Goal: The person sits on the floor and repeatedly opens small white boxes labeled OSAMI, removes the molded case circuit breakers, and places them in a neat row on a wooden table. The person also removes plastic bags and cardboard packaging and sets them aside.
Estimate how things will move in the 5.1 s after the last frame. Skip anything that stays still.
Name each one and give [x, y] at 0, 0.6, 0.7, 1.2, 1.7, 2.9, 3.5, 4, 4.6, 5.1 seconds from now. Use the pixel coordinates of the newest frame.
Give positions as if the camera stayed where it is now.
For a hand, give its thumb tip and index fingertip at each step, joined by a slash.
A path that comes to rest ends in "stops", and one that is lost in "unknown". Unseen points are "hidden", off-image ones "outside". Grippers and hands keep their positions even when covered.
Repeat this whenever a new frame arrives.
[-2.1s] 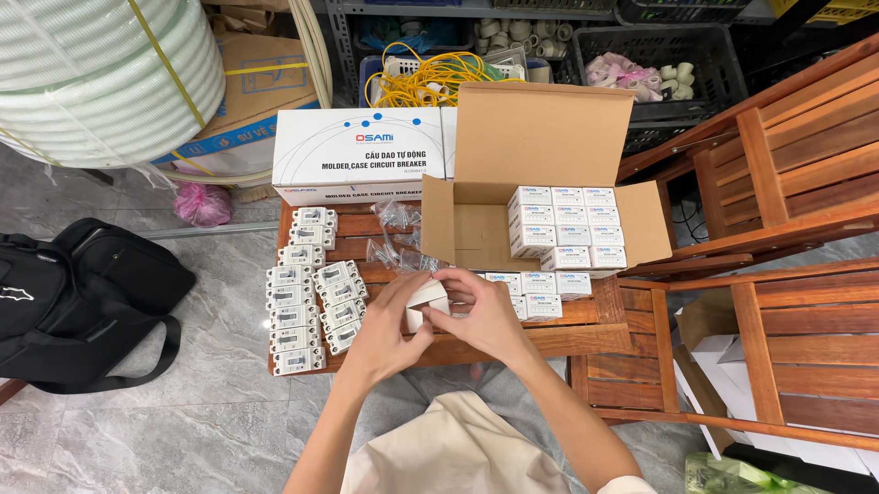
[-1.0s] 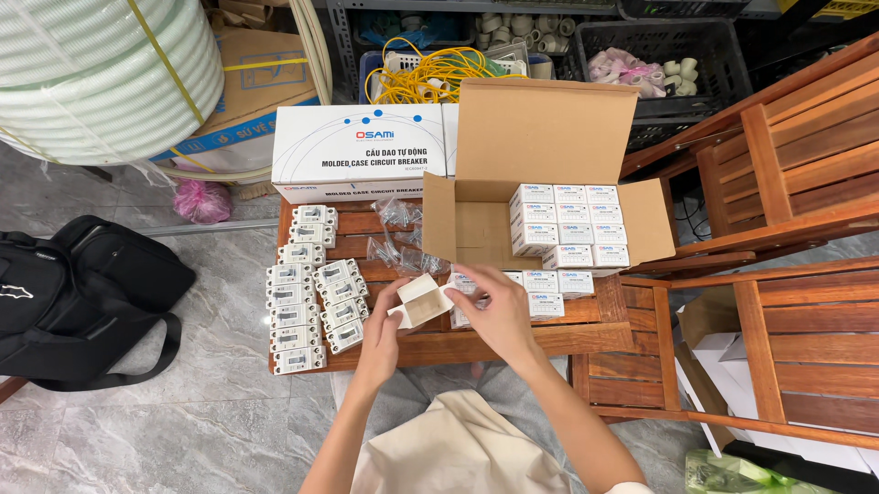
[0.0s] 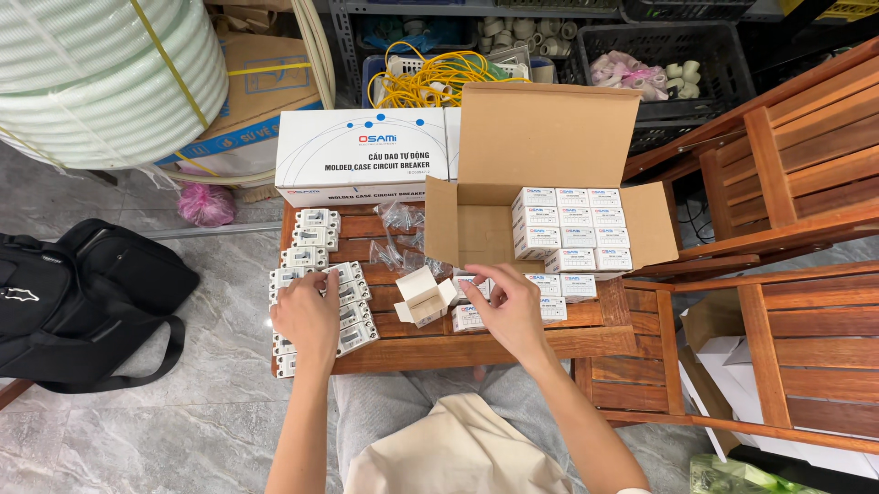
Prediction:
white circuit breaker: [339, 276] [409, 260] [425, 273] [438, 280] [443, 278] [434, 301] [429, 306] stops
small clear plastic bag of screws: [386, 254] [386, 254] [386, 254] [386, 254] [386, 254] [386, 254] [386, 254] [386, 254] [385, 254] [418, 280]
left hand: [331, 275]/[324, 281] [383, 282]/[396, 270] [403, 289]/[416, 280] [457, 295]/[419, 261] [438, 283]/[436, 260] [421, 329]/[410, 272] [423, 329]/[410, 273] [375, 258]/[374, 252] [377, 256]/[372, 255] [418, 287]/[413, 270]
right hand: [467, 284]/[467, 269] [449, 280]/[445, 249] [442, 283]/[439, 248] [460, 273]/[449, 252] [464, 275]/[457, 253] [437, 303]/[448, 282] [427, 314]/[433, 300] [429, 310]/[433, 303] [439, 294]/[437, 284] [428, 299]/[427, 269]

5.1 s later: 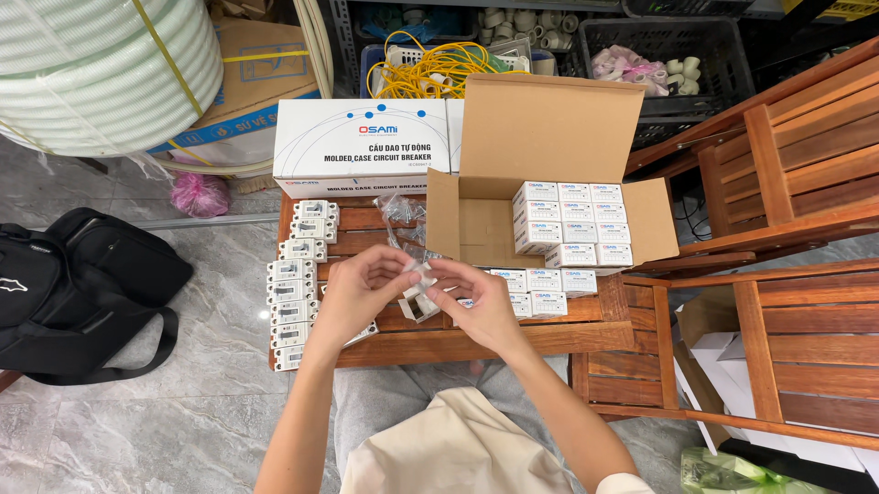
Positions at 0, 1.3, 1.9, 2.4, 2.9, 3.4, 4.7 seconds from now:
small white OSAMI box: [419, 305] [419, 294] [424, 296] [418, 297] [415, 302] [416, 303] [513, 363]
small clear plastic bag of screws: [420, 273] [423, 301] hidden hidden hidden hidden hidden
left hand: [420, 280]/[414, 263] [392, 302]/[388, 296] [411, 308]/[412, 300] [412, 316]/[415, 296] [415, 316]/[408, 301] [411, 313]/[403, 308] [410, 310]/[409, 298]
right hand: [429, 293]/[428, 262] [422, 298]/[422, 298] [451, 295]/[441, 276] [441, 295]/[450, 264] [424, 309]/[417, 293] [429, 312]/[423, 309] [528, 372]/[510, 348]

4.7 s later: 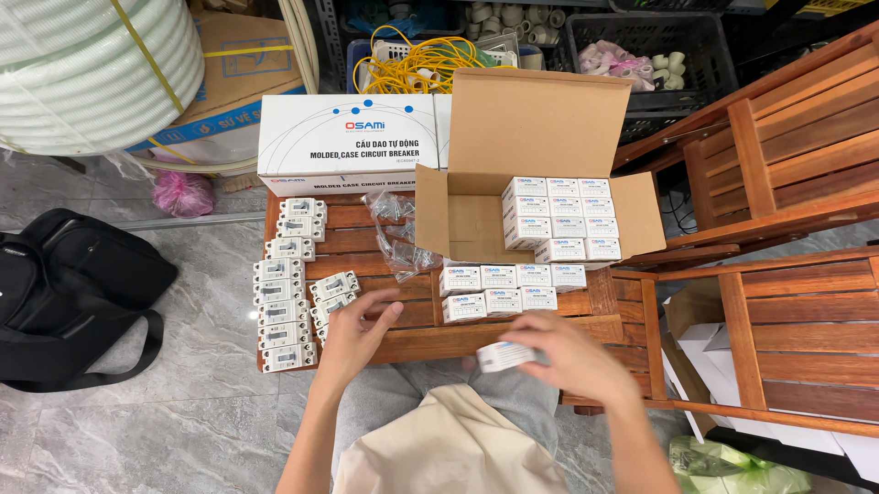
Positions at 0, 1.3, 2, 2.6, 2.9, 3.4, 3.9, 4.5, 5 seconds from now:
small white OSAMI box: [504, 357] hidden [575, 295] stops
small white OSAMI box: [530, 231] [531, 228] [482, 239] [432, 277] [429, 282] [425, 303] [429, 304] [401, 295] [396, 293]
left hand: [400, 306]/[399, 294] [397, 300]/[402, 292] [419, 288]/[419, 268] [420, 293]/[411, 256] [415, 298]/[408, 264] [410, 311]/[410, 284] [419, 324]/[401, 314] [403, 323]/[389, 278] [392, 307]/[375, 278]
right hand: [520, 365]/[501, 342] [531, 253]/[532, 231] [481, 254]/[492, 211] [466, 286]/[461, 252] [464, 294]/[458, 256] [479, 299]/[451, 273] [444, 289]/[439, 297] [409, 321]/[424, 287] [433, 302]/[426, 275]

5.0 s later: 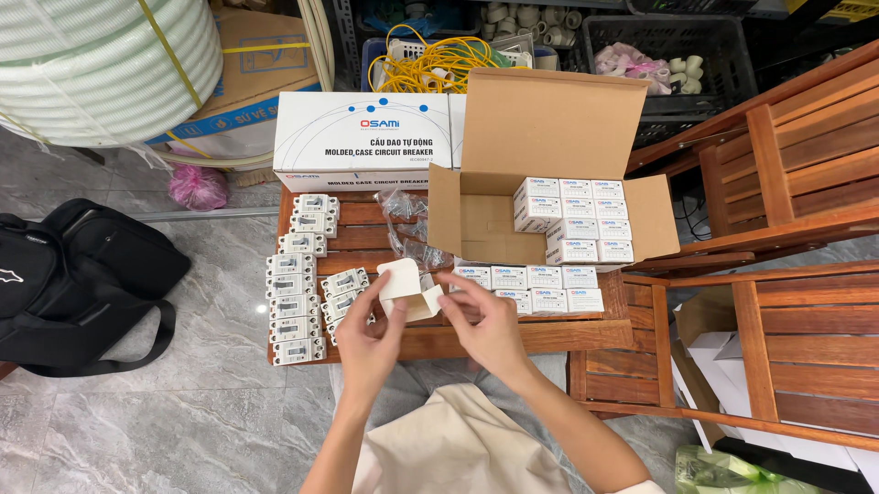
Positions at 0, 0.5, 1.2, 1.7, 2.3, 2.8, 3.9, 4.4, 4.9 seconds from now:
small white OSAMI box: [408, 292] [420, 298] [434, 287] [437, 284] [434, 296] stops
white circuit breaker: [343, 283] [343, 283] [343, 283] [348, 283] [381, 273] [429, 283] [449, 293] [452, 293] [441, 303]
left hand: [402, 306]/[386, 277] [420, 327]/[396, 275] [443, 313]/[415, 280] [364, 282]/[338, 276] [369, 277]/[368, 277] [442, 284]/[404, 252] [431, 313]/[416, 285] [433, 312]/[429, 291] [431, 323]/[407, 309]
right hand: [444, 302]/[437, 276] [456, 299]/[447, 280] [460, 300]/[455, 285] [461, 293]/[458, 279] [433, 301]/[436, 263] [448, 280]/[432, 260] [467, 283]/[465, 279] [459, 288]/[462, 279] [434, 302]/[452, 292]

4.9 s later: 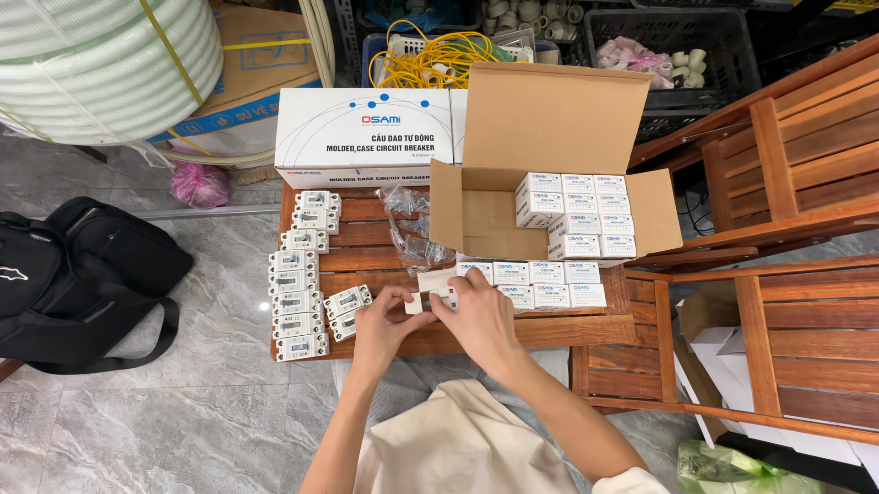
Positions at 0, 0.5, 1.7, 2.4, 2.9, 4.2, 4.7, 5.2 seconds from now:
small white OSAMI box: [434, 292] [433, 294] [435, 300] [435, 300] [435, 300] [425, 291] [412, 288] [413, 294]
small clear plastic bag of screws: [413, 254] [413, 254] [416, 252] [437, 269] [442, 276] [425, 296] hidden hidden
left hand: [432, 318]/[408, 304] [436, 322]/[409, 307] [410, 253]/[406, 231] [436, 282]/[432, 252] [434, 285]/[433, 274] [402, 299]/[404, 297] [406, 298]/[407, 295] [409, 302]/[403, 295]
right hand: [435, 296]/[453, 287] [434, 309]/[456, 309] [450, 269]/[451, 241] [454, 270]/[447, 261] [448, 289]/[449, 260] [436, 292]/[424, 287] [431, 298]/[427, 293] [428, 285]/[419, 281]

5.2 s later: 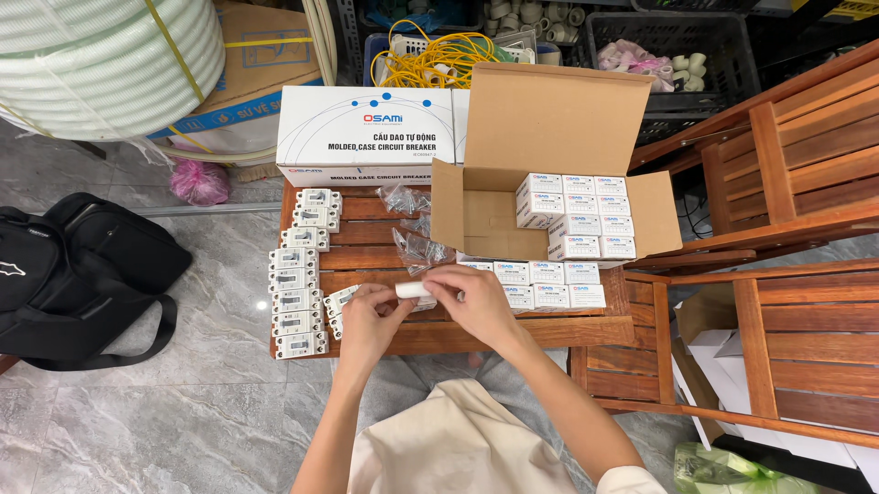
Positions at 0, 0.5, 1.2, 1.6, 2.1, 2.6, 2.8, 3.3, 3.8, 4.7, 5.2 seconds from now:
small white OSAMI box: [415, 294] [415, 290] [414, 293] [417, 292] [422, 302] [441, 334] [475, 344] [481, 323] stops
small white OSAMI box: [544, 206] [544, 206] [544, 206] [544, 206] [544, 206] [544, 206] [544, 206] [544, 206] [543, 206] [454, 294] [432, 301]
left hand: [410, 301]/[405, 294] [408, 299]/[401, 291] [406, 301]/[398, 294] [411, 305]/[400, 286] [416, 321]/[411, 286] [430, 355]/[433, 320] [466, 360]/[468, 327] [476, 348]/[459, 311] [433, 324]/[432, 318] [427, 300]/[437, 282] [414, 317]/[421, 287]
right hand: [430, 284]/[421, 280] [432, 292]/[423, 292] [430, 299]/[426, 301] [429, 308]/[432, 301] [431, 316]/[415, 272] [482, 272]/[469, 253] [483, 272]/[475, 250] [478, 271]/[473, 255] [551, 222]/[544, 193] [447, 313]/[436, 267] [428, 320]/[417, 278]

